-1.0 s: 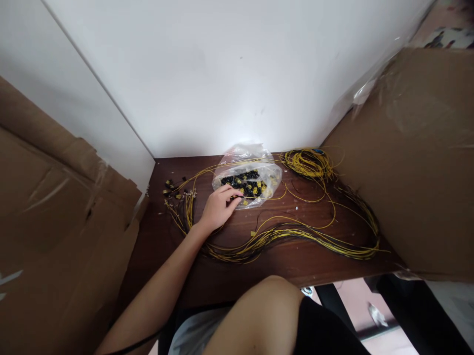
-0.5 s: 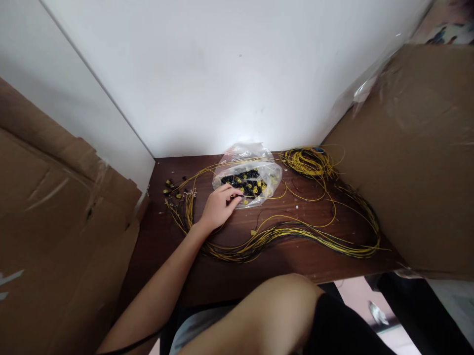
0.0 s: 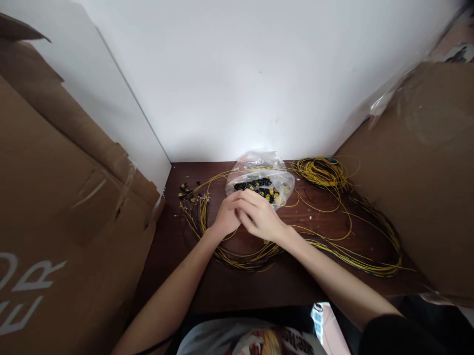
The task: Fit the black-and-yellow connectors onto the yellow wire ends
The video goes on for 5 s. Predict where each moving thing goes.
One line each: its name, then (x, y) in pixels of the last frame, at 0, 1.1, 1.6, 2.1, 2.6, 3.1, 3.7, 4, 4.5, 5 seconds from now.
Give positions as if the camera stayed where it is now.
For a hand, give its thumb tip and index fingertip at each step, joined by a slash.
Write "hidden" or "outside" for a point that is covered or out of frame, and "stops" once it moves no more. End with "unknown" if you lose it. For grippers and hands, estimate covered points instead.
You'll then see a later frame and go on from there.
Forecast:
thin yellow wire: (231, 235) (234, 231) (235, 231) (235, 231) (234, 230) (235, 230) (253, 193) (255, 190) (255, 190) (253, 196)
left hand: (243, 205)/(251, 203) (250, 201)/(252, 197) (249, 200)/(252, 196) (252, 199)/(254, 196) (249, 197)/(251, 193) (250, 199)/(252, 195) (244, 194)/(251, 186) (247, 196)/(253, 193) (251, 198)/(253, 191) (254, 200)/(255, 204)
right hand: (240, 212)/(227, 212) (257, 199)/(257, 203) (258, 197)/(256, 200) (262, 196)/(261, 199) (259, 198)/(255, 197) (258, 197)/(257, 200) (261, 193)/(259, 196) (264, 189)/(261, 191) (261, 191)/(257, 194) (258, 197)/(256, 200)

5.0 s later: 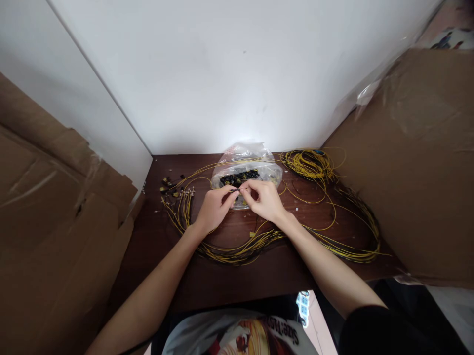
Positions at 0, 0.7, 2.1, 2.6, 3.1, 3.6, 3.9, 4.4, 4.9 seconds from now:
thin yellow wire: (238, 189) (242, 188) (240, 189) (238, 190) (239, 189) (236, 191) (225, 209) (222, 210) (237, 191)
left hand: (239, 194)/(241, 198) (240, 196)/(236, 205) (237, 194)/(234, 207) (237, 194)/(234, 207) (238, 196)/(234, 208) (235, 192)/(232, 205) (221, 179)/(226, 178) (219, 178)/(220, 170) (240, 196)/(239, 193)
right hand: (243, 191)/(241, 194) (250, 185)/(246, 183) (248, 187)/(246, 190) (245, 190)/(240, 192) (247, 189)/(245, 192) (241, 193)/(238, 194) (241, 193)/(236, 195) (241, 193)/(236, 195) (243, 191)/(240, 194)

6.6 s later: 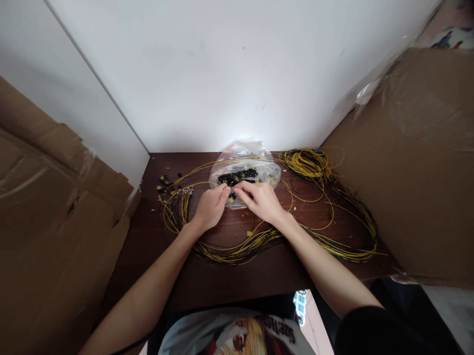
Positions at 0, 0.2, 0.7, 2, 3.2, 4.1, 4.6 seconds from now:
thin yellow wire: (207, 183) (207, 185) (238, 188) (218, 215) (218, 215) (215, 219) (214, 219)
left hand: (229, 188)/(225, 202) (229, 189)/(227, 201) (233, 191)/(230, 202) (232, 189)/(233, 187) (231, 188)/(232, 186) (234, 190)/(235, 188) (235, 190)/(235, 188)
right hand: (236, 191)/(234, 193) (237, 191)/(235, 194) (243, 187)/(244, 194) (244, 186)/(238, 183) (249, 183)/(247, 185) (242, 188)/(240, 191) (243, 186)/(240, 186)

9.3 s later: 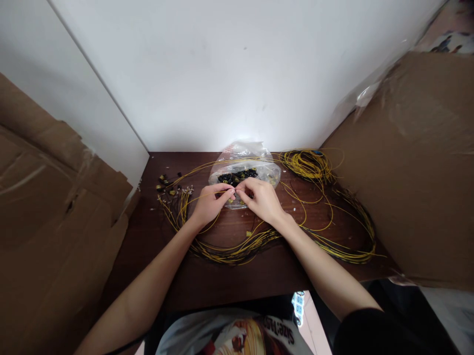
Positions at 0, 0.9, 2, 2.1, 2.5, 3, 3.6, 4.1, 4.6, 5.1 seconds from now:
thin yellow wire: (215, 222) (215, 221) (216, 221) (217, 221) (218, 220) (217, 219) (217, 219) (217, 219) (235, 187) (235, 187)
left hand: (234, 190)/(237, 194) (234, 190)/(236, 193) (233, 189)/(236, 194) (233, 189)/(237, 190) (232, 184)/(235, 200) (233, 187)/(235, 200) (233, 186)/(235, 200) (231, 189)/(231, 189) stops

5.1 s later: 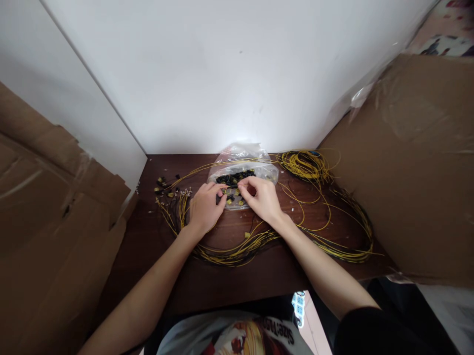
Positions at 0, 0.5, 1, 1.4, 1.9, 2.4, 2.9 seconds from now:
thin yellow wire: (233, 188) (233, 189) (218, 220) stops

